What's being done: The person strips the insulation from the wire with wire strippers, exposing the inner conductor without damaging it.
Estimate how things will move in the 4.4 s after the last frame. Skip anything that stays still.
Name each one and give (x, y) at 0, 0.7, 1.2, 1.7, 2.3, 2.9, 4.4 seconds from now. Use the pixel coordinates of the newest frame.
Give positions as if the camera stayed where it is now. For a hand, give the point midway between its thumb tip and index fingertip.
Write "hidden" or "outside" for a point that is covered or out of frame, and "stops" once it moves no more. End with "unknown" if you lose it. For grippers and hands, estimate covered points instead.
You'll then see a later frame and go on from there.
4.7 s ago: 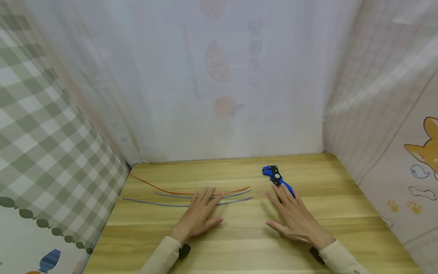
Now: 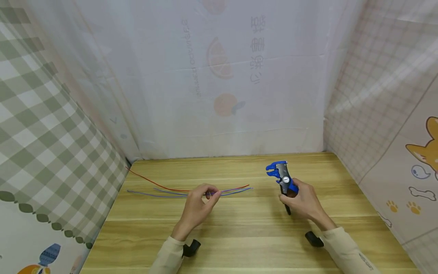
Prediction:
blue and black wire stripper: (286, 182) (283, 183) (281, 183) (282, 185) (281, 190) (276, 192) (272, 193)
long blue wire: (188, 196) (192, 191) stops
left hand: (224, 195) (223, 188) (219, 187) (217, 185) (217, 185) (219, 185) (220, 187)
right hand: (288, 193) (276, 195) (276, 195) (275, 196) (276, 201) (271, 204) (267, 204)

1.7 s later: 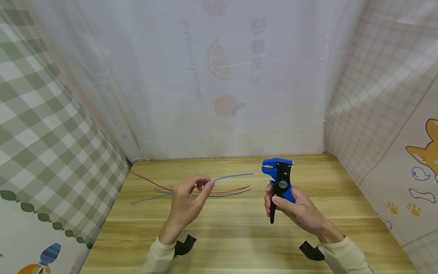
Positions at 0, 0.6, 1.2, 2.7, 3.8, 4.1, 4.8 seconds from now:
blue and black wire stripper: (282, 186) (280, 190) (276, 192) stops
right hand: (274, 197) (275, 202) (270, 204) stops

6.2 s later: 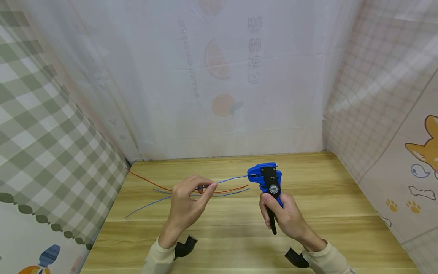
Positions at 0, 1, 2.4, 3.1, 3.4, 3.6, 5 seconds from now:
blue and black wire stripper: (273, 190) (273, 190) (280, 189) (285, 188) (287, 187) (288, 187) (296, 182)
long blue wire: (190, 191) (188, 190) (184, 190) (181, 191) (183, 196) (185, 205) (186, 221)
left hand: (220, 187) (218, 187) (213, 187) (211, 187) (214, 193) (220, 201) (234, 221)
right hand: (268, 205) (269, 204) (275, 204) (278, 201) (281, 200) (282, 200) (290, 193)

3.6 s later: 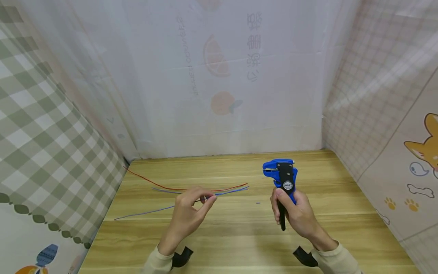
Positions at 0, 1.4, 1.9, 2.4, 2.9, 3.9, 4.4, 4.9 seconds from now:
blue and black wire stripper: (287, 186) (296, 181) stops
long blue wire: (184, 204) (185, 220) stops
left hand: (219, 200) (233, 220) (233, 221) (233, 221) (232, 220) (221, 197) (222, 200) (220, 203)
right hand: (281, 199) (289, 192) stops

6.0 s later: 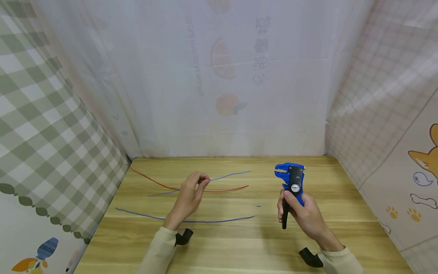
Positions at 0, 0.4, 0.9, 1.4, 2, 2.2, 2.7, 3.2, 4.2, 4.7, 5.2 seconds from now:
blue and black wire stripper: (295, 189) (293, 190) (290, 190) (285, 190) (281, 193) stops
right hand: (288, 200) (286, 200) (282, 200) (277, 201) (273, 203) (273, 203) (272, 204) (272, 204) (272, 206) stops

